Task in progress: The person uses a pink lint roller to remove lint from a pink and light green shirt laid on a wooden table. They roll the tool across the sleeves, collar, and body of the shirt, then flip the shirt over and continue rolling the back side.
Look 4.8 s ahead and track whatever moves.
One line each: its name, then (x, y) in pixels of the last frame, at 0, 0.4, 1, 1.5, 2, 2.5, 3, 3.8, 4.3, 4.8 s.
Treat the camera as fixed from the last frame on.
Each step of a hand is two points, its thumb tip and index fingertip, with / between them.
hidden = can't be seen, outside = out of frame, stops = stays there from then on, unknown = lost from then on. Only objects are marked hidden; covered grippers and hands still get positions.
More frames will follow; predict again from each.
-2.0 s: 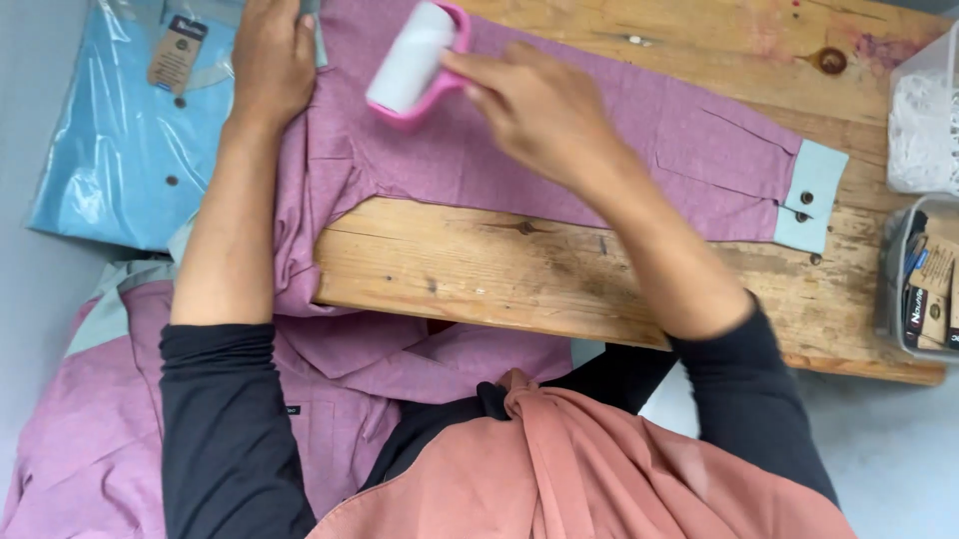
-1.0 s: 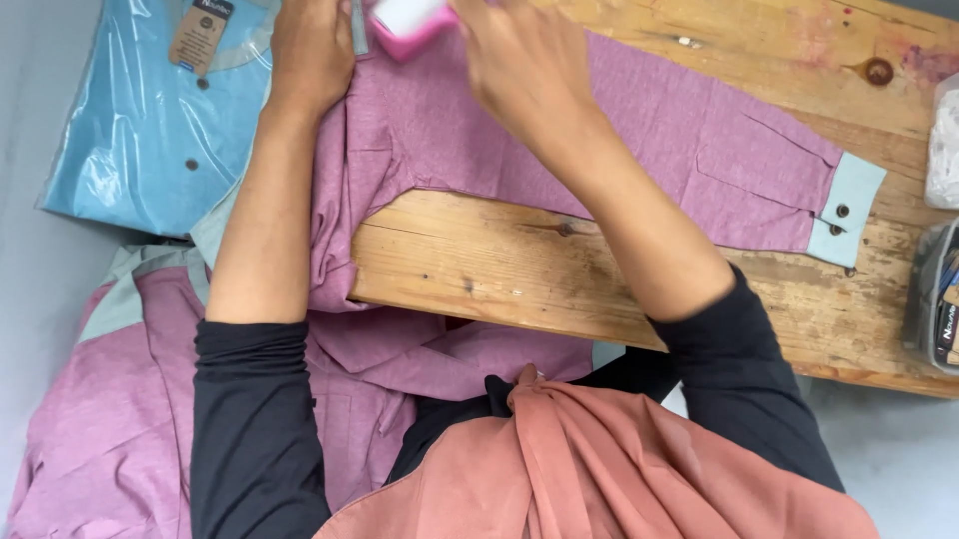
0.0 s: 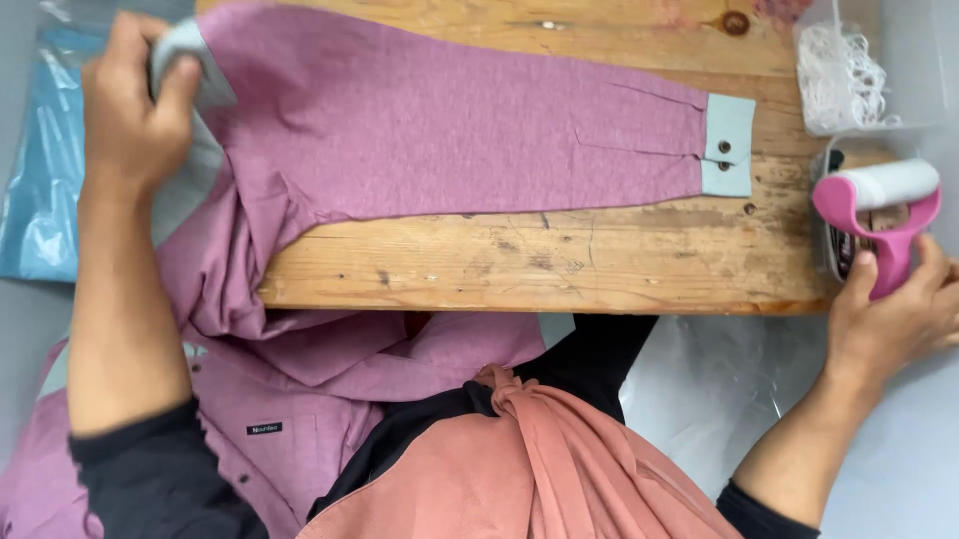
pink lint roller: (884, 217) (892, 230) (892, 230) (892, 230) (892, 230) (892, 230) (892, 230) (892, 230) (887, 220) (802, 38)
pink and light green shirt: (337, 172) (401, 295) (493, 383) (589, 400) (524, 397) (522, 343) (655, 228) (642, 194) (656, 220) (613, 197)
left hand: (194, 79)/(183, 65) (433, 359)/(439, 353) (392, 414)/(399, 404) (635, 384)/(645, 344) (392, 449)/(347, 435) (318, 374)/(253, 351) (315, 90)/(303, 126) (379, 126)/(365, 40) (615, 243)/(651, 198) (247, 79)/(189, 51)
right hand: (861, 251)/(909, 246) (471, 371)/(437, 314) (610, 397)/(601, 397) (693, 375)/(745, 307) (689, 312)/(683, 264) (799, 287)/(773, 262) (911, 54)/(892, 55) (733, 110)/(769, 47) (862, 259)/(871, 274) (799, 96)/(780, 110)

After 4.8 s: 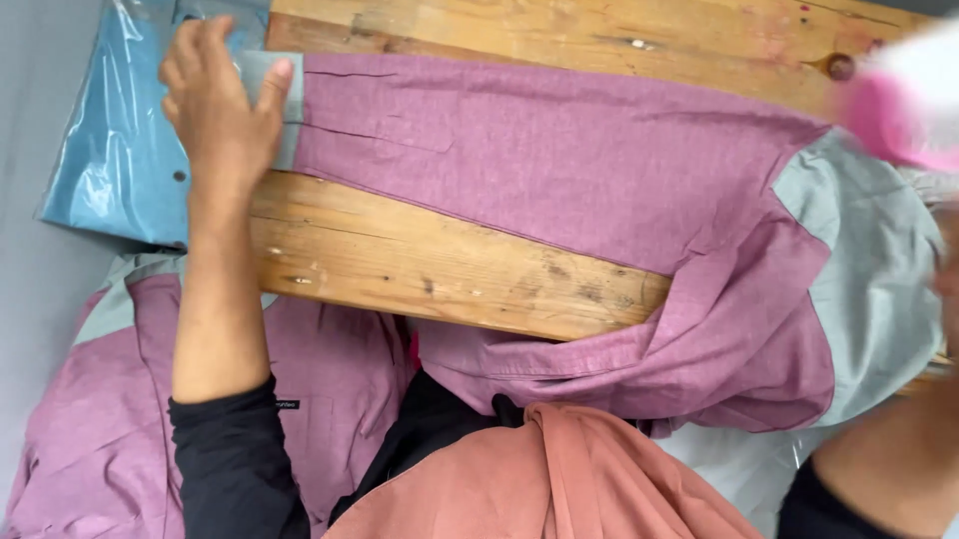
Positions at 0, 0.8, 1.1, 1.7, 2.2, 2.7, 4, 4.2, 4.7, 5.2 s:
pink lint roller: (907, 108) (697, 132) (603, 91) (746, 133) (447, 139) (708, 213) (432, 122) (639, 193) (406, 47) (705, 123)
pink and light green shirt: (659, 240) (646, 228) (648, 223) (652, 234) (674, 236) (635, 240) (666, 216) (658, 261) (674, 231) (657, 242)
left hand: (298, 66)/(243, 29) (253, 46)/(230, 56) (237, 25)/(219, 54) (233, 19)/(208, 53) (229, 47)/(221, 50) (227, 24)/(222, 1) (232, 39)/(222, 40) (228, 35)/(227, 20) (235, 40)/(224, 38) (228, 39)/(214, 39)
right hand: (883, 163)/(857, 173) (745, 151)/(735, 123) (639, 105)/(638, 88) (795, 149)/(792, 122) (496, 151)/(478, 129) (760, 227)/(751, 199) (473, 143)/(456, 116) (696, 222)/(676, 183) (450, 45)/(430, 29) (754, 139)/(741, 113)

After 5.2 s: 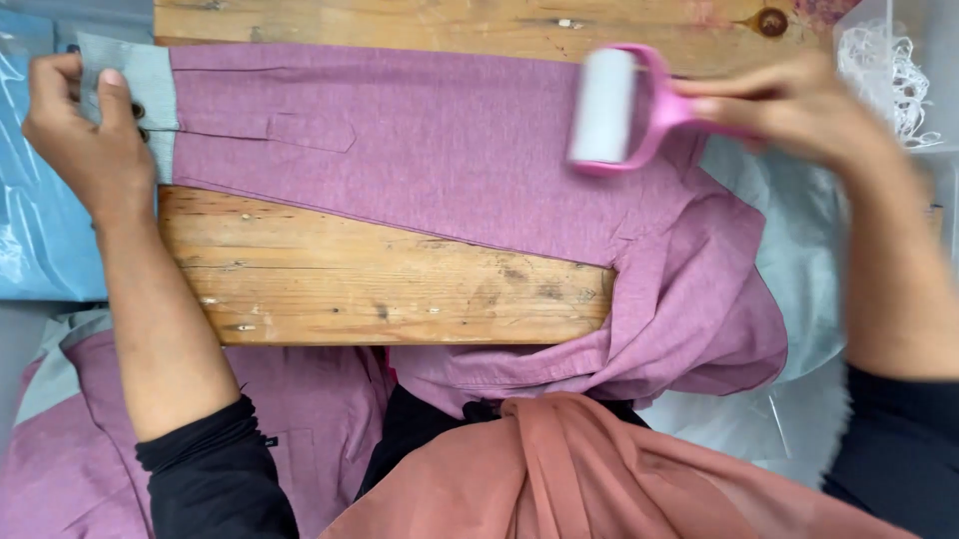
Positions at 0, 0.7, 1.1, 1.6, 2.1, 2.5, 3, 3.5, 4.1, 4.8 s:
pink lint roller: (638, 109) (593, 90) (631, 49) (423, 86) (544, 92) (325, 156) (675, 192) (619, 210) (245, 140) (375, 88)
pink and light green shirt: (614, 225) (616, 225) (604, 222) (602, 226) (594, 232) (620, 221) (620, 247) (621, 257) (610, 216) (600, 232)
right hand: (693, 116)/(677, 89) (653, 91)/(636, 67) (684, 56)/(669, 21) (468, 91)/(456, 70) (608, 117)/(580, 72) (374, 174)/(351, 138) (728, 212)/(704, 164) (683, 226)/(654, 187) (300, 144)/(277, 116) (420, 76)/(396, 50)

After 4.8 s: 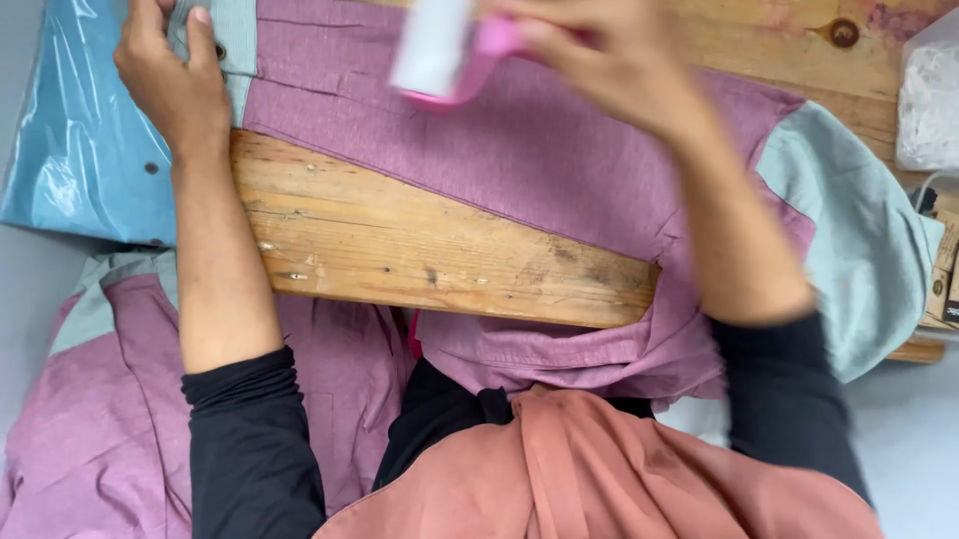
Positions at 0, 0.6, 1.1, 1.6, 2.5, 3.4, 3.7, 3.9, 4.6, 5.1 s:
pink lint roller: (465, 45) (762, 107) (663, 78) (643, 145) (680, 176) (635, 175) (726, 141) (506, 43) (747, 97) (754, 99)
left hand: (193, 12)/(184, 8) (175, 16)/(149, 2) (171, 21)/(153, 14) unknown
right hand: (512, 36)/(490, 9) (811, 111)/(797, 87) (725, 85)/(708, 61) (704, 151)/(690, 132) (736, 191)/(718, 159) (691, 197)/(669, 159) (789, 154)/(771, 115) (563, 37)/(539, 21) (803, 97)/(795, 75) (808, 104)/(799, 78)

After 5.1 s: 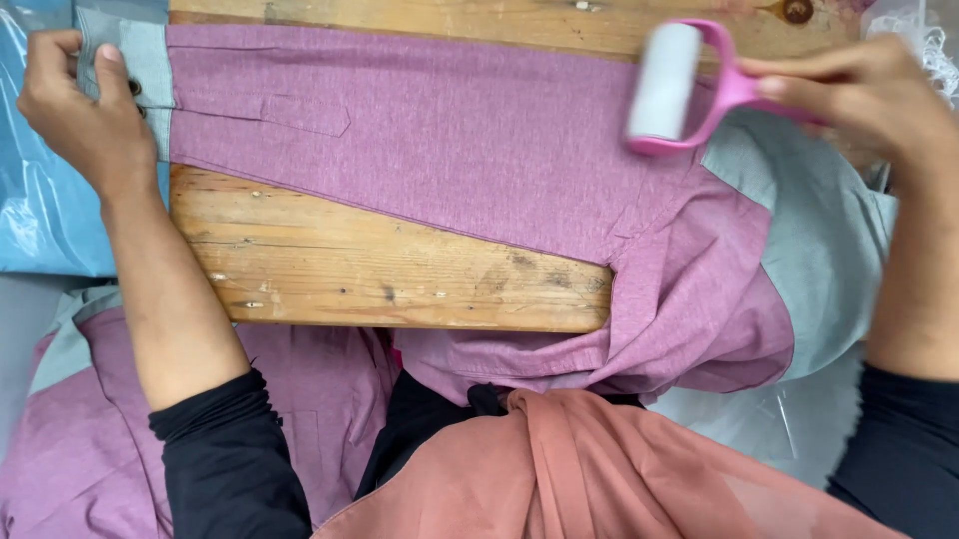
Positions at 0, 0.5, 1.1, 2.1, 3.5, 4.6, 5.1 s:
pink lint roller: (701, 87) (342, 62) (521, 94) (763, 125) outside outside outside
pink and light green shirt: (614, 217) (598, 218) (598, 213) (605, 220) (520, 273) (355, 456) (522, 338)
left hand: (104, 51)/(88, 52) (107, 52)/(93, 51) (109, 47)/(93, 38) (107, 47)/(90, 56) (181, 59)/(151, 21) unknown
right hand: (754, 88)/(745, 62) (388, 47)/(363, 26) (580, 98)/(563, 72) (818, 125)/(804, 88) (949, 308)/outside (483, 405)/(494, 391) unknown

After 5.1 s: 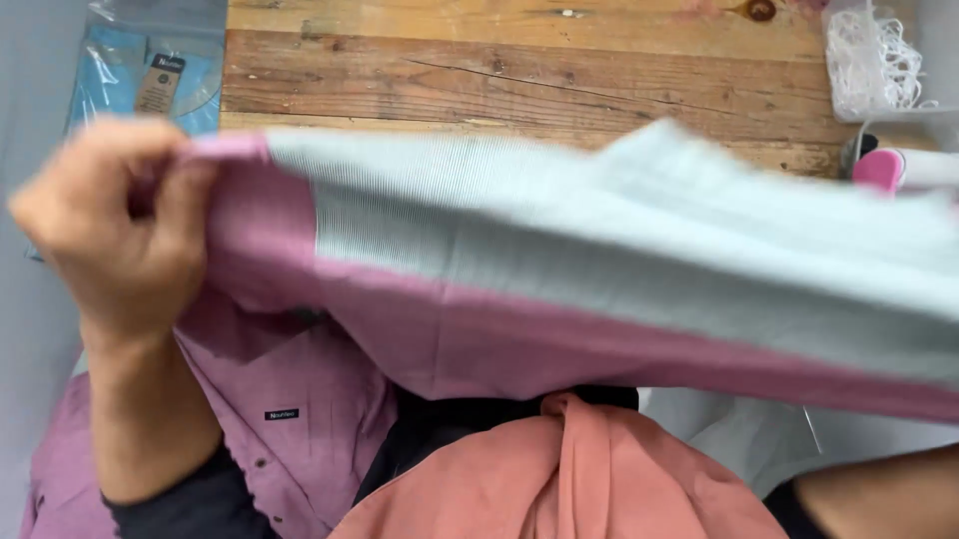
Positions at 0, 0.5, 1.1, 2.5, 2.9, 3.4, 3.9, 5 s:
pink lint roller: (902, 171) (902, 171) (902, 171) (902, 171) (902, 171) (902, 171) (917, 140) (743, 18)
pink and light green shirt: (509, 269) (507, 162) (508, 169) (535, 194) (529, 178) (522, 186) (497, 192) (507, 184)
left hand: (207, 143)/(183, 157) outside (325, 332)/(296, 300) (393, 222)/(368, 156) (382, 191)/(348, 133) (324, 61)/(304, 32) (319, 24)/(308, 16) (326, 1)/(312, 11)

